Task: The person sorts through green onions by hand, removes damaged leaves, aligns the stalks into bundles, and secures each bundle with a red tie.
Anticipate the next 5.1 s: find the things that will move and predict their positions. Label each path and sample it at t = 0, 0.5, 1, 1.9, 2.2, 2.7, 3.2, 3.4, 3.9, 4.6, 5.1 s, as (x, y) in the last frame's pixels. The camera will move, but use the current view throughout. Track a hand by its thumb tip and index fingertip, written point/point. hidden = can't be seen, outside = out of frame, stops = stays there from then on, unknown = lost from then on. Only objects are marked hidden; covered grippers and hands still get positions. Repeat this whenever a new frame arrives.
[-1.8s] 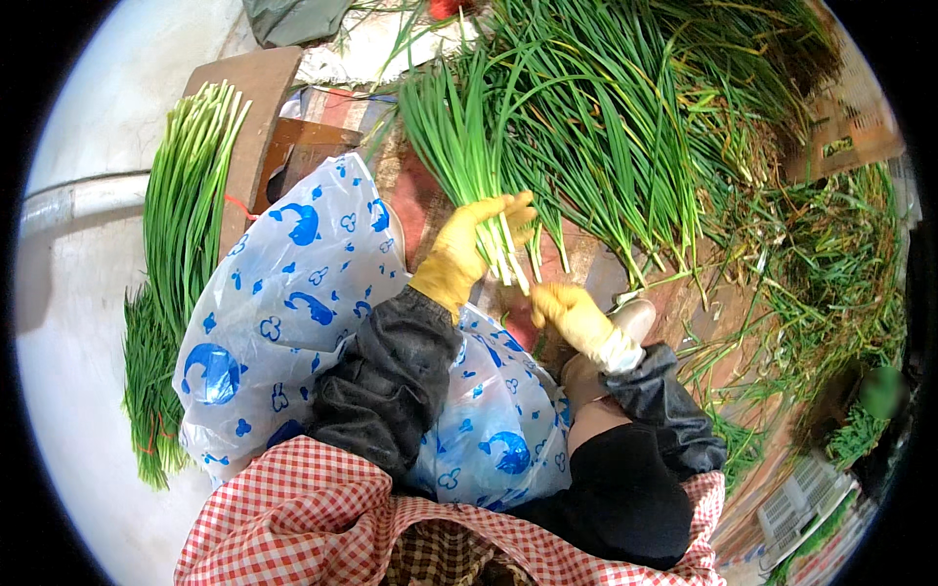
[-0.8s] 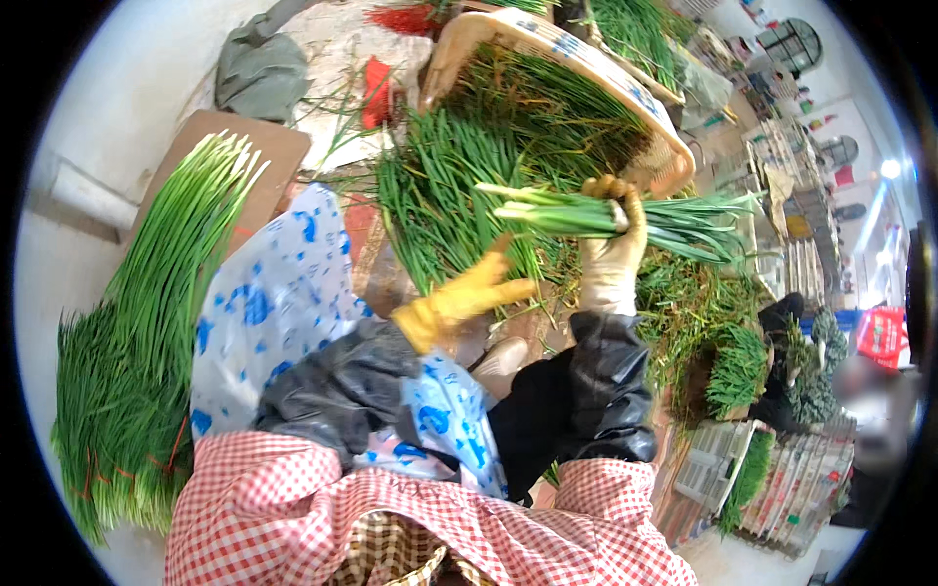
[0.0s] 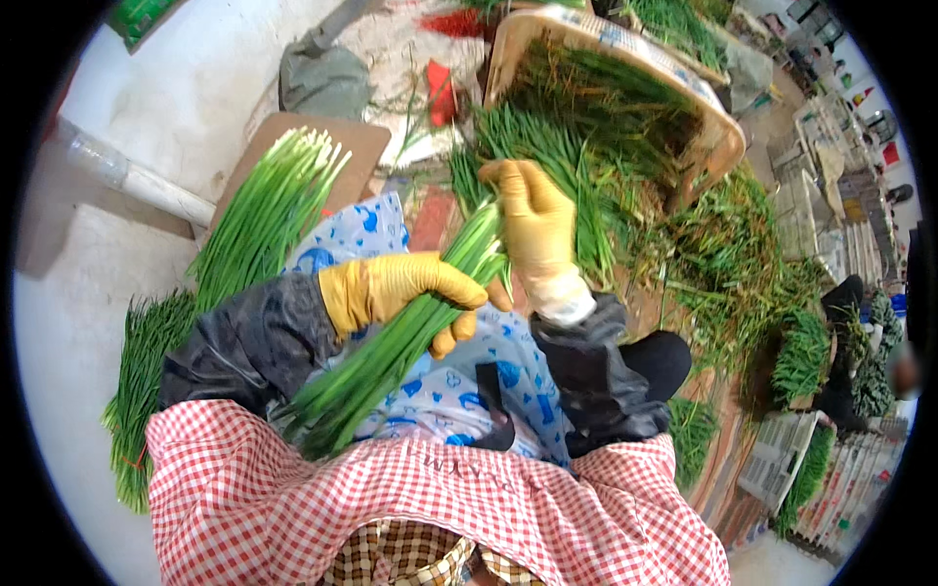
handful of green onions: (410, 328) (426, 330) (462, 314) (435, 331) (432, 331) (454, 325) (458, 329) (456, 330) (446, 340) (238, 260) (247, 258)
left hand: (474, 293)/(493, 302) (475, 286)/(501, 298) (506, 280)/(517, 302) (474, 277)/(481, 253) (462, 279)/(494, 301) (479, 270)/(489, 279) (480, 277)/(483, 258) (481, 277)/(488, 275) (490, 235)/(481, 241) (246, 214)/(242, 198) (256, 236)/(239, 230)
right hand: (532, 168)/(519, 165) (537, 190)/(491, 209) (519, 197)/(513, 220) (525, 205)/(515, 181) (559, 189)/(520, 184) (523, 232)/(504, 214) (526, 236)/(512, 220) (535, 233)/(523, 214) (530, 225)/(508, 214) (351, 96)/(333, 117) (315, 185)/(329, 179)

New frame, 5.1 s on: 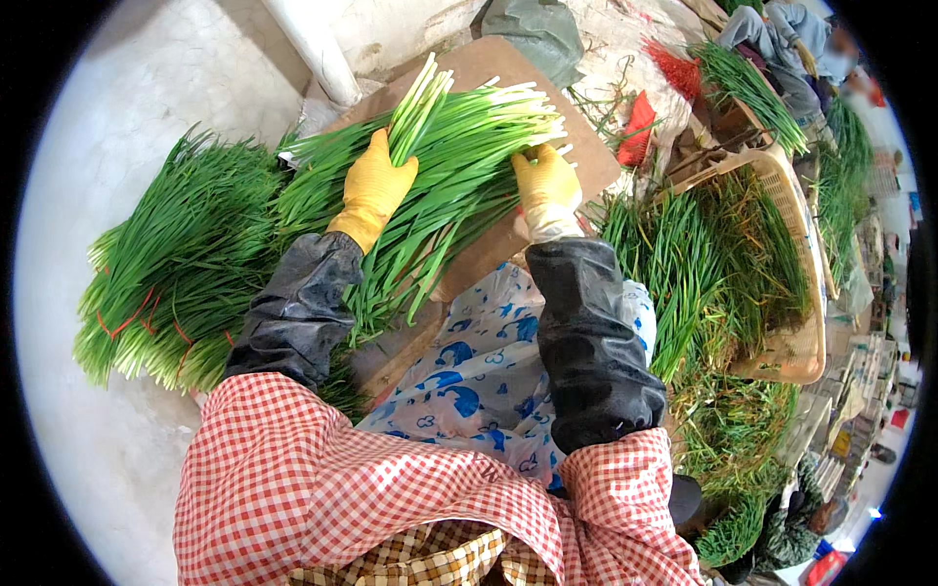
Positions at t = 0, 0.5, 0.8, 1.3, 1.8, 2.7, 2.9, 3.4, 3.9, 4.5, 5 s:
handful of green onions: (385, 173) (387, 144) hidden hidden hidden hidden hidden hidden hidden hidden hidden
large bundle of green onions: (440, 168) (440, 168) (428, 175) (415, 173) (417, 178) (418, 183) (428, 181) (438, 178) (427, 175) (441, 182) (405, 189)
red tie: (540, 227) (540, 227) (522, 209) (439, 106) (518, 211) (518, 211) (518, 211) (518, 211) (519, 214) (487, 135) (442, 112)
left hand: (414, 157)/(393, 134) (410, 141)/(395, 111) (454, 120)/(449, 69) (503, 164)/(464, 112) (498, 154)/(456, 114) (437, 164)/(406, 126) (445, 163)/(412, 126) (444, 164)/(407, 126) (428, 151)/(402, 120) (459, 101)/(442, 96) (468, 134)/(456, 134)
right hand: (516, 154)/(530, 156) (432, 293)/(432, 299) (489, 218)/(496, 240) (490, 161)/(477, 185) (541, 169)/(547, 192) (475, 125)/(497, 120) (479, 117)/(494, 123) (515, 266)/(520, 263) (544, 251)/(539, 240) (482, 155)/(489, 155) (479, 141)/(475, 131)

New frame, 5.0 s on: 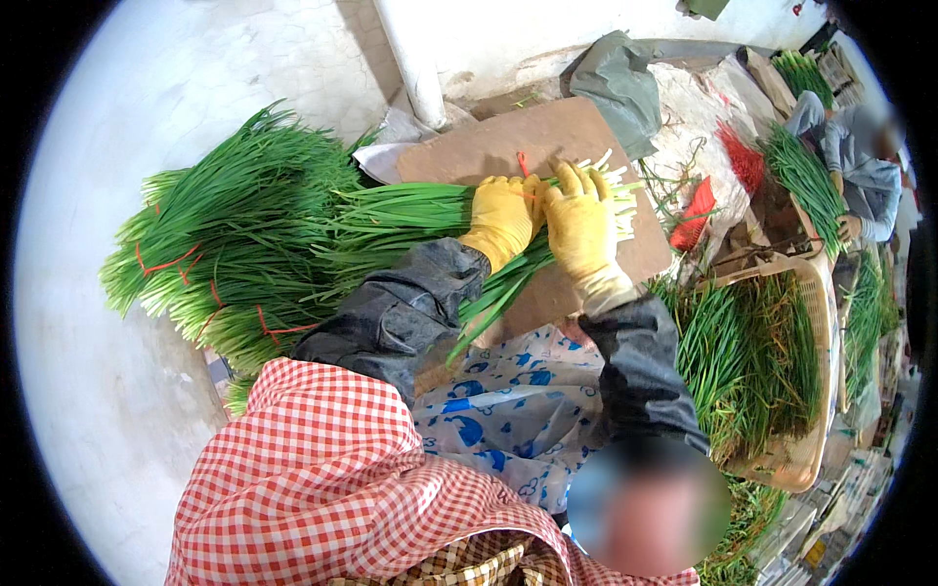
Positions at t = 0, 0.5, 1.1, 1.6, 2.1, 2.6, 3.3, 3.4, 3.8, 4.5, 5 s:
large bundle of green onions: (469, 227) (493, 230) (479, 230) (478, 230) (469, 226) (461, 226) (460, 236) (458, 232) (479, 237) (495, 239) (481, 232)
red tie: (523, 167) (538, 163) (527, 163) (527, 162) hidden hidden hidden (544, 231) (544, 231) (545, 230) (552, 207)
left hand: (540, 192)/(529, 188) (525, 157)/(511, 162) (530, 163)/(517, 164) (535, 169)/(528, 170) (555, 164)/(552, 166) (565, 186)/(559, 183) (568, 208)/(563, 204) (538, 169)/(534, 164) (594, 201)/(590, 179) (574, 185)/(563, 181) (529, 252)/(537, 188)
right hand: (550, 202)/(548, 192) (543, 177)/(548, 180) (540, 175)/(545, 180) (541, 173)/(549, 181) (556, 177)/(561, 184) (552, 176)/(557, 161) (579, 230)/(579, 214) (564, 238)/(560, 234) (555, 252)/(554, 247) (546, 247)/(538, 241) (553, 218)/(544, 220)

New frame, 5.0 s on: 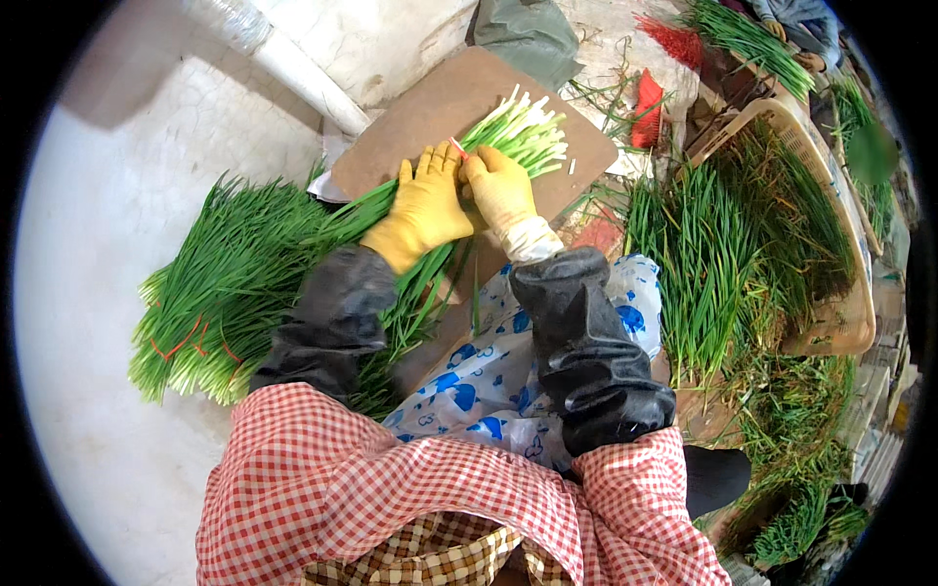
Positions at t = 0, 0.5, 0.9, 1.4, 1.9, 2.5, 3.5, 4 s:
large bundle of green onions: (418, 202) (434, 203) (441, 198) (542, 56) (526, 33) (546, 31) (526, 55) (505, 149)
red tie: (459, 149) (456, 162) (451, 156) hidden hidden hidden hidden (473, 165)
left hand: (472, 202)/(454, 142) (467, 240)/(459, 207) (513, 273)/(523, 260) (427, 104)/(467, 94) (459, 120)/(465, 111) (446, 118)/(464, 112) (448, 105)/(470, 106) (441, 127)/(436, 136)
right hand: (472, 160)/(468, 166) (467, 167)/(467, 170) (460, 150)/(473, 154) (530, 93)/(519, 93) (524, 100)/(512, 90) (537, 89)/(521, 80) (542, 93)/(522, 84) (503, 188)/(474, 211)

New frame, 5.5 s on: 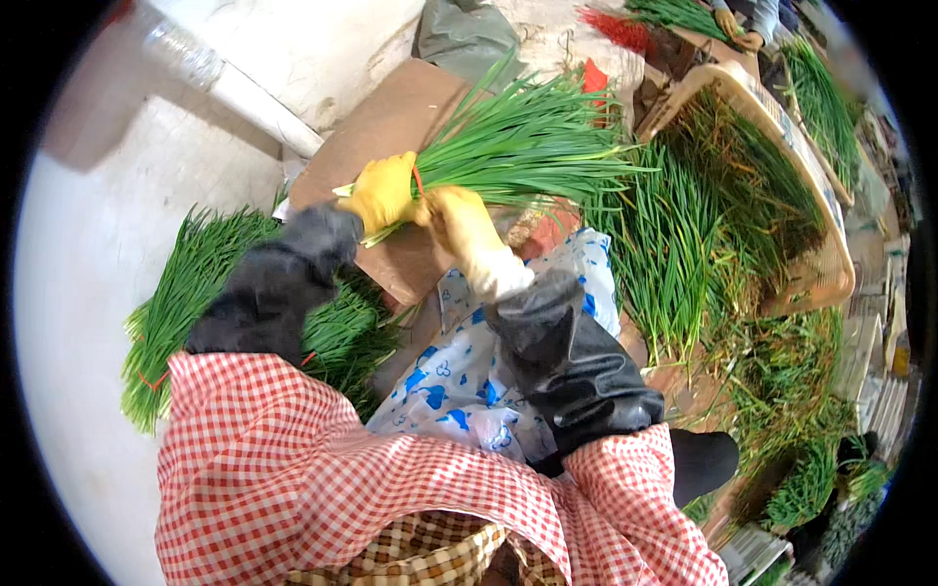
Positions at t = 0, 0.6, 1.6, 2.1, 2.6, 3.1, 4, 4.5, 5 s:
large bundle of green onions: (491, 158) (459, 164) (465, 156) (461, 151) (454, 162) (455, 159) (447, 167) (433, 145) (729, 213)
red tie: (419, 182) hidden (424, 218) (423, 230) (425, 216) (429, 205) (431, 211) (423, 180) (691, 269)
left hand: (414, 187)/(413, 169) (417, 207)/(422, 196) (458, 194)/(418, 152) (458, 150)/(413, 128) (448, 149)/(404, 127) (444, 234)/(399, 182) (426, 225)/(387, 186) (424, 191)/(445, 181) (695, 317)/(671, 214)
right hand: (400, 195)/(391, 208) (418, 209)/(410, 213) (579, 118)/(575, 123) (556, 99)/(552, 105) (539, 121)/(517, 133) (566, 157)/(544, 173) (445, 264)/(451, 266) (734, 323)/(759, 302) (746, 281)/(712, 242)

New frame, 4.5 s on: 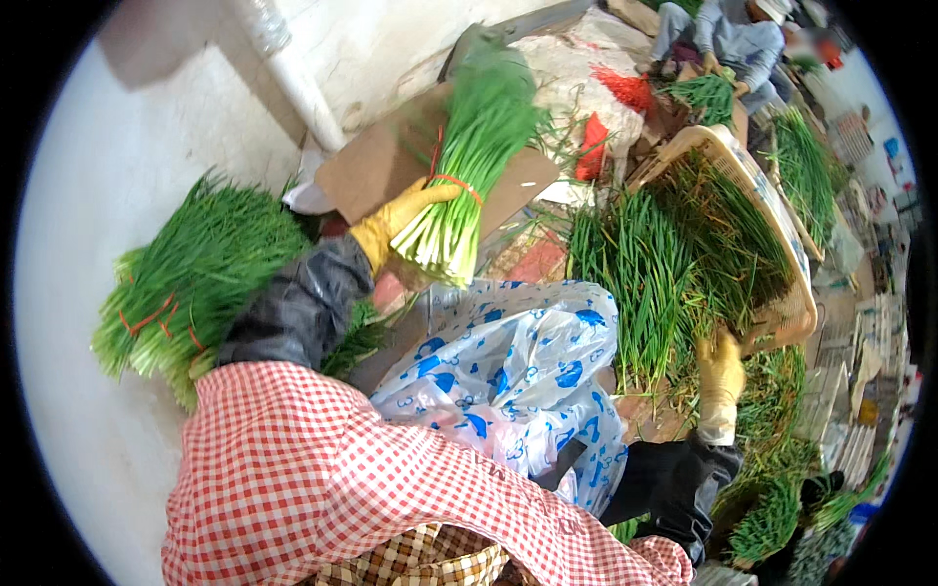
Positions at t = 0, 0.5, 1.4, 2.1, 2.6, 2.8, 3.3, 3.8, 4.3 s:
large bundle of green onions: (472, 154) (703, 241) (616, 294) (692, 271) (690, 308) (683, 337) (666, 270) (661, 284) (657, 295)
red tie: (456, 182) (671, 284) (590, 349) (626, 345) (632, 348) (630, 361) (629, 340) (618, 359) (598, 358)
left hand: (458, 190)/(472, 188) (672, 324)/(658, 239) (608, 292)/(609, 293) (672, 288)/(666, 251) (653, 259)/(656, 252) (630, 323)/(615, 338) (647, 328)/(639, 293) (654, 267)/(652, 264) (649, 296)/(653, 261)
right hand: (701, 342)/(722, 328) (715, 293)/(688, 266) (644, 302)/(648, 307) (691, 298)/(694, 286) (711, 332)/(693, 311) (700, 336)/(682, 308) (685, 340)/(669, 309) (695, 297)/(687, 283) (679, 312)/(665, 293)

